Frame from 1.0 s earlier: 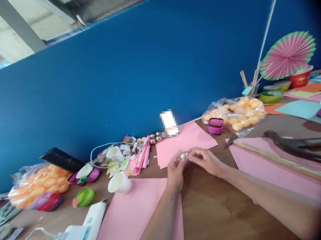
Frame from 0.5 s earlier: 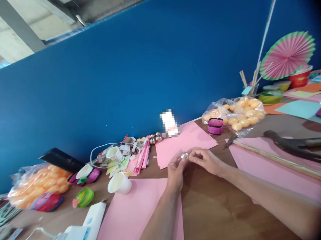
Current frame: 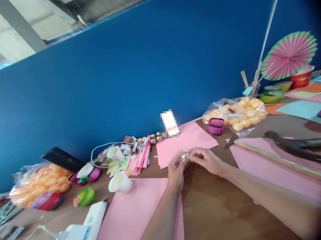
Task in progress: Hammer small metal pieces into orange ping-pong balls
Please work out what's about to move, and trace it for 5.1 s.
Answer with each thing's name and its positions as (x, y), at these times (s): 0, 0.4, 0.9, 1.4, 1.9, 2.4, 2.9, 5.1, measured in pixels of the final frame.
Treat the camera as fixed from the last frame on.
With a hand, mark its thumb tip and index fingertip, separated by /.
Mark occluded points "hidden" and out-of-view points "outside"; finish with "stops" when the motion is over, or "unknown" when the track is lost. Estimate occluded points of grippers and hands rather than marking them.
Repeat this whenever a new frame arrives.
orange ping-pong ball studded with metal pieces: (186, 157) (185, 157) (186, 157) (186, 157) (186, 157) (187, 157) (186, 157) (199, 163)
small hammer with light wooden handle: (274, 158) (274, 158) (274, 158) (274, 158) (274, 158) (274, 158) (274, 158) (263, 187)
left hand: (151, 159)/(149, 150) (151, 159)/(149, 150) (152, 159)/(150, 151) (153, 159)/(151, 151) (153, 159)/(150, 151) (153, 160)/(151, 151) (149, 158)/(151, 151) (157, 165)/(150, 151)
right hand: (156, 158)/(156, 162) (156, 158)/(156, 161) (156, 158)/(156, 162) (157, 159)/(157, 162) (156, 159)/(157, 160) (156, 159)/(157, 159) (156, 156)/(156, 157) (226, 198)/(211, 182)

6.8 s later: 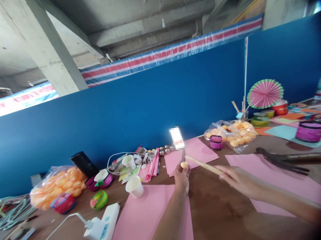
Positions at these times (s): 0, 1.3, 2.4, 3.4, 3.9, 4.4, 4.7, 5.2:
small hammer with light wooden handle: (211, 169) (210, 168) (209, 169) (207, 171) (206, 174) (207, 175) (209, 173) (210, 171)
left hand: (152, 165)/(149, 161) (148, 164)/(148, 163) (144, 163)/(148, 163) (142, 163)/(148, 163) (143, 163)/(149, 163) (145, 164)/(144, 160) (149, 164)/(146, 160) (148, 163)/(148, 162)
right hand: (186, 175)/(180, 175) (187, 175)/(179, 166) (187, 177)/(177, 167) (184, 179)/(175, 168) (185, 183)/(174, 172) (185, 183)/(176, 173) (186, 182)/(179, 172) (188, 181)/(180, 171)

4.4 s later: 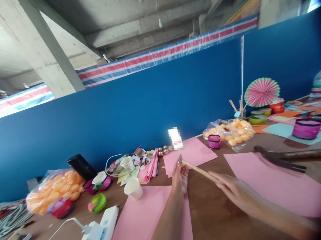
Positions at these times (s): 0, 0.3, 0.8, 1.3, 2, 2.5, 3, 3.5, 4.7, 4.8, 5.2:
small hammer with light wooden handle: (206, 175) (208, 172) (210, 171) (210, 172) (208, 176) (207, 173) (208, 172) (211, 171) (214, 171) stops
left hand: (144, 165)/(144, 161) (148, 165)/(146, 161) (147, 164)/(147, 162) (145, 164)/(146, 161) (145, 164)/(147, 164) (144, 163)/(146, 162) (143, 163)/(147, 162) (151, 165)/(147, 159) (156, 168)/(150, 160) stops
right hand: (185, 183)/(175, 173) (186, 182)/(178, 172) (188, 181)/(179, 171) (187, 181)/(179, 171) (188, 189)/(179, 177) (186, 184)/(177, 172) (188, 185)/(180, 172) (190, 183)/(181, 171) (195, 185)/(186, 173) stops

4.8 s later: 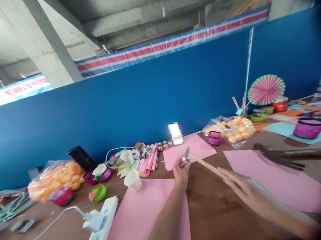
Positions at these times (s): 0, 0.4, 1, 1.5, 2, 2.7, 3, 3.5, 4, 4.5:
left hand: (156, 163)/(150, 155) (155, 161)/(150, 156) (152, 160)/(149, 158) (148, 158)/(148, 157) (145, 158)/(148, 157) (142, 157)/(143, 155) (144, 158)/(145, 156) stops
right hand: (194, 181)/(184, 169) (194, 181)/(184, 169) (194, 182)/(185, 171) (189, 181)/(181, 169) (188, 181)/(180, 168) (187, 183)/(178, 172) (186, 183)/(178, 171) (188, 183)/(180, 171) (187, 183)/(180, 171) (189, 182)/(182, 169)

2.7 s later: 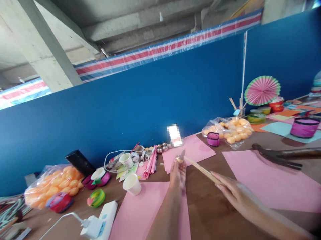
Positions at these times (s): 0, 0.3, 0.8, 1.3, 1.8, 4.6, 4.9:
small hammer with light wooden handle: (207, 173) (208, 173) (209, 172) (210, 172) (210, 170) (239, 156) (239, 156)
left hand: (141, 160)/(143, 157) (143, 160)/(144, 158) (144, 160)/(144, 157) (145, 160)/(146, 159) (143, 160)/(146, 158) (143, 160)/(148, 160) (143, 160)/(149, 160)

